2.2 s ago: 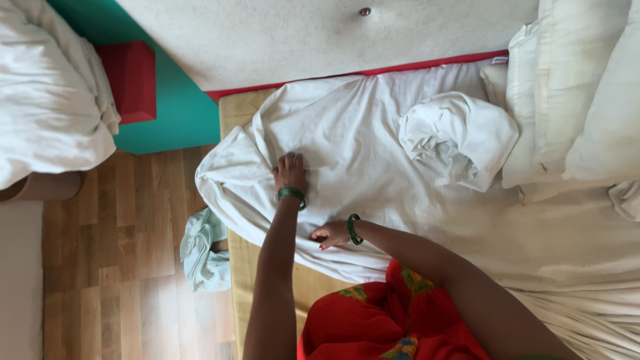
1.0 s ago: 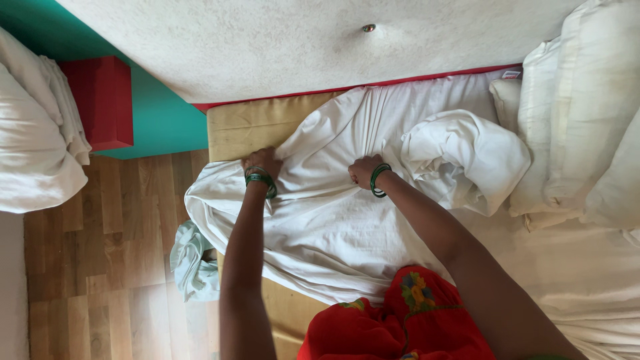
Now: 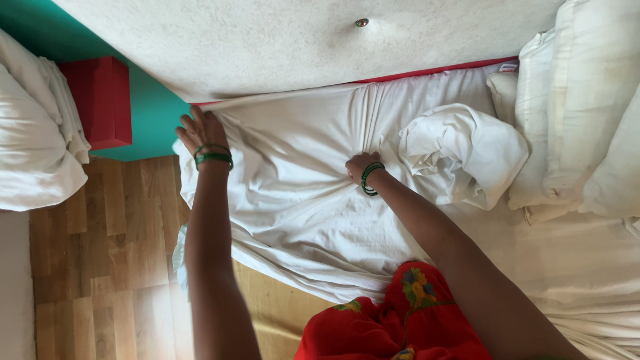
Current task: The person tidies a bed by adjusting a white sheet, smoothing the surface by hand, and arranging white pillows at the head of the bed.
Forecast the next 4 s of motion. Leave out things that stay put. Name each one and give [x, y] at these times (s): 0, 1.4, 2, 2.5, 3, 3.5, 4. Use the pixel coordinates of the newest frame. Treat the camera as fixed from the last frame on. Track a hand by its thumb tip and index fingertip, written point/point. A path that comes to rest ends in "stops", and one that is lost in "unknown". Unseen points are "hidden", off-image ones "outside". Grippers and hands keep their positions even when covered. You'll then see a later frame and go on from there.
white bed sheet: [355, 205] [379, 203] [382, 200] [382, 202] [380, 205] [385, 197] [381, 198]
left hand: [211, 129]/[208, 125] [292, 107]/[290, 93] [321, 111]/[319, 103] [329, 113]/[329, 95] [342, 110]/[333, 84] [359, 102]/[332, 77] [358, 114]/[327, 81]
right hand: [355, 176]/[352, 176] [333, 201]/[330, 172] [340, 195]/[335, 172] [340, 198]/[339, 173] [349, 152]/[353, 130] [367, 101]/[361, 88] [353, 110]/[354, 86]

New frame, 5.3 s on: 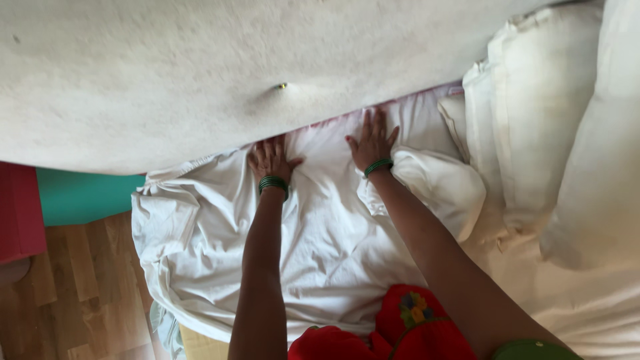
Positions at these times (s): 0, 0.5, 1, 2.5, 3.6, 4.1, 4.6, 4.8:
left hand: [300, 159]/[276, 132] [248, 200]/[229, 194] [285, 222]/[278, 219] [256, 147]/[243, 147] [334, 149]/[316, 124] [339, 148]/[323, 118] [334, 156]/[319, 123] [329, 155]/[319, 124]
right hand: [349, 138]/[370, 113] [374, 199]/[390, 180] [366, 210]/[368, 213] [366, 208]/[364, 166] [364, 208]/[362, 166] [368, 127]/[379, 102] [346, 134]/[359, 107] [323, 152]/[325, 124]

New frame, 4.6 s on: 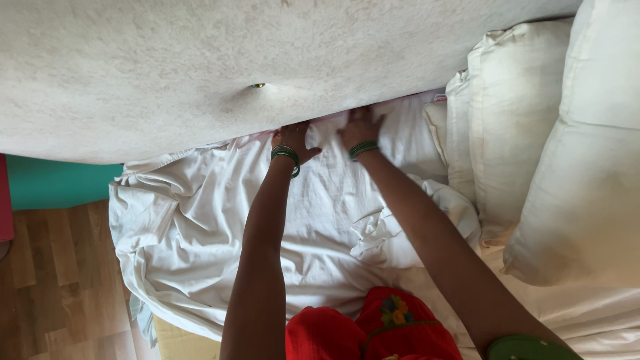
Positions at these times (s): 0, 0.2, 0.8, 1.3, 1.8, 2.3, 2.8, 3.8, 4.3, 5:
white bed sheet: [340, 245] [340, 245] [339, 247] [339, 249] [330, 248] [329, 248] [327, 254] [331, 260] [336, 269] [331, 264]
left hand: [319, 152]/[306, 119] [314, 151]/[306, 120] [269, 155]/[249, 136] [266, 167]/[253, 135] [260, 165]/[244, 138] [253, 157]/[233, 139] [255, 162]/[238, 139] [207, 271]/[202, 265] [193, 286]/[190, 279] [263, 230]/[244, 206]
right hand: [333, 132]/[347, 106] [309, 148]/[313, 121] [306, 148]/[316, 121] [286, 176]/[287, 155] [286, 183]/[284, 174] [274, 176]/[271, 154] [260, 215]/[262, 178] [267, 284]/[276, 272] [264, 330]/[267, 325] [262, 322]/[276, 314]

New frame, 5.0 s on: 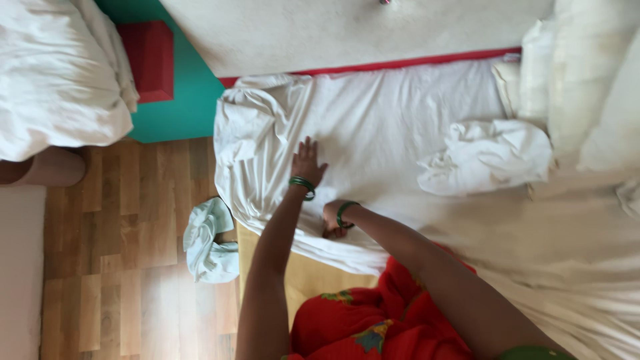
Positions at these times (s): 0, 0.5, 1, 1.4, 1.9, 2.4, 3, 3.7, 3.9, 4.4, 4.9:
white bed sheet: [390, 195] [388, 186] [391, 186] [386, 184] [387, 189] [382, 183] [385, 188] [381, 188] [380, 187] [373, 182] [366, 177]
left hand: [325, 164]/[311, 141] [271, 140]/[251, 130] [274, 153]/[257, 137] [292, 183]/[281, 163] [252, 197]/[237, 202] [218, 222]/[209, 227] [276, 144]/[263, 129] [254, 118]/[241, 111] [289, 133]/[276, 113] [278, 141]/[266, 124] [278, 137]/[265, 122]
right hand: [324, 237]/[336, 234] [317, 227]/[335, 232] [318, 226]/[336, 233] [312, 214]/[330, 220] [293, 194]/[292, 183] [291, 207]/[292, 208] [288, 203]/[289, 207] [290, 201]/[291, 205] [291, 200]/[291, 205] [262, 112]/[255, 108] [262, 113]/[257, 107]

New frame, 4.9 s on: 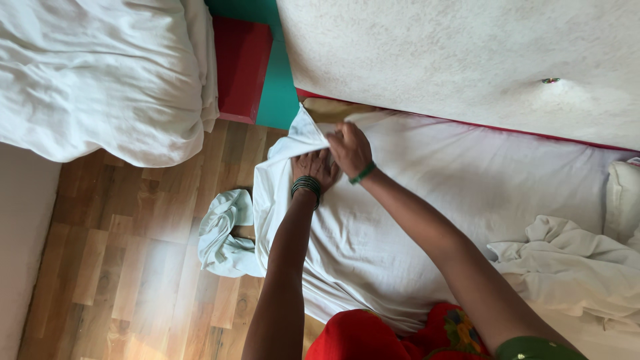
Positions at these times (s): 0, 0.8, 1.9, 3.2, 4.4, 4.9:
left hand: [336, 165]/[325, 143] [339, 135]/[322, 114] [327, 115]/[320, 114] [342, 131]/[325, 108] [314, 107]/[306, 111] [309, 112]/[302, 119]
right hand: [330, 139]/[327, 133] [347, 156]/[348, 127] [332, 135]/[352, 116] [354, 140]/[352, 119] [343, 136]/[346, 111] [343, 141]/[348, 114]

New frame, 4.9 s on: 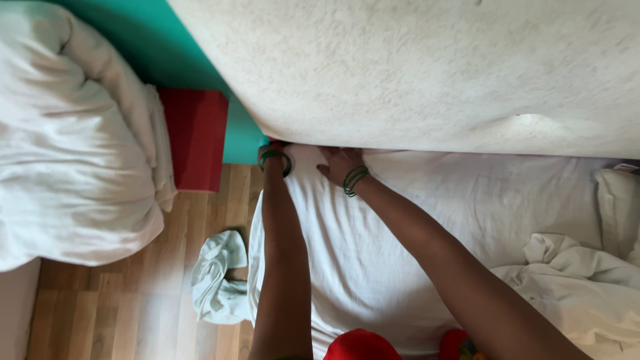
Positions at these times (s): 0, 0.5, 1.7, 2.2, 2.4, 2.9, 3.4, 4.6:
left hand: [281, 138]/[275, 146] [304, 161]/[283, 146] [340, 165]/[341, 150] [346, 168]/[345, 156] [349, 168]/[347, 154] [355, 152]/[349, 136] [351, 158]/[349, 140] [353, 168]/[350, 139]
right hand: [318, 168]/[319, 139] [312, 164]/[315, 139] [350, 174]/[360, 150] [353, 172]/[361, 160] [353, 172]/[361, 158] [355, 166]/[359, 150] [357, 162]/[349, 144] [381, 176]/[384, 150]

